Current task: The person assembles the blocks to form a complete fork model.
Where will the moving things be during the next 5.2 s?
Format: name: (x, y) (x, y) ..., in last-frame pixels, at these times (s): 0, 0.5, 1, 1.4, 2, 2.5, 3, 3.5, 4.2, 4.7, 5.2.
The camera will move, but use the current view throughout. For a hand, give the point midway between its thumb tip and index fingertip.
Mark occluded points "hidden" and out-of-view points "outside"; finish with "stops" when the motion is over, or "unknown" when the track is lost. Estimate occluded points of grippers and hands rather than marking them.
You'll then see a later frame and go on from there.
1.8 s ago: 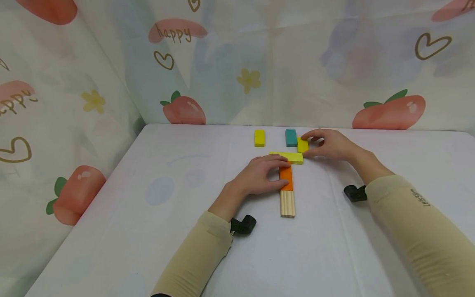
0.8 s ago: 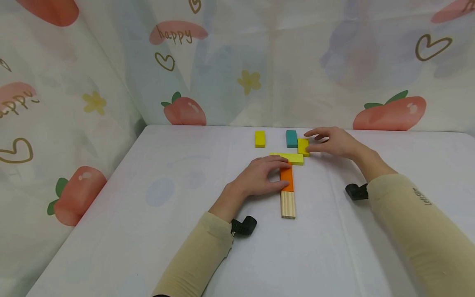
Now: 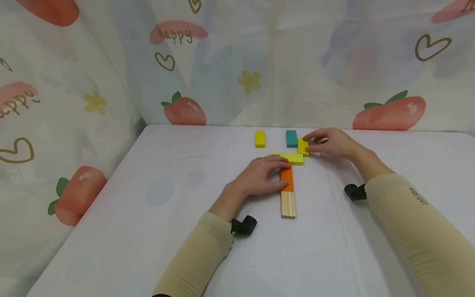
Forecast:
right hand: (312, 145) (310, 145) (311, 145) (310, 143) (304, 135) (300, 136) (298, 138) (296, 139) (296, 138) (294, 140) (294, 143)

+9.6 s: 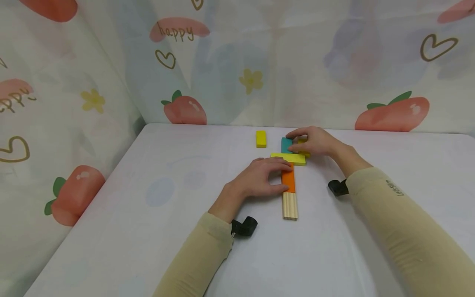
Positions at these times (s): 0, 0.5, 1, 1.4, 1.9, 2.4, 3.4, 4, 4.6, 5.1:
left hand: (298, 179) (298, 178) (298, 178) (296, 173) (290, 165) (283, 156) (276, 139) (272, 136) stops

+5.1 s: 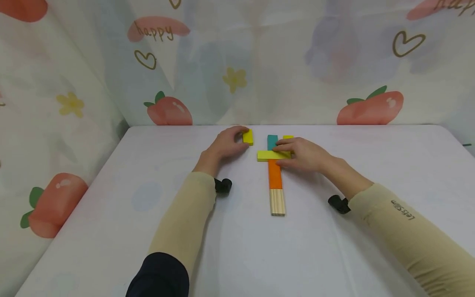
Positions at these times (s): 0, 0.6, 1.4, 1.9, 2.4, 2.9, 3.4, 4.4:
small yellow block: (248, 137) (249, 137) (252, 140) (255, 141) stops
left hand: (257, 137) (258, 138) (262, 139) stops

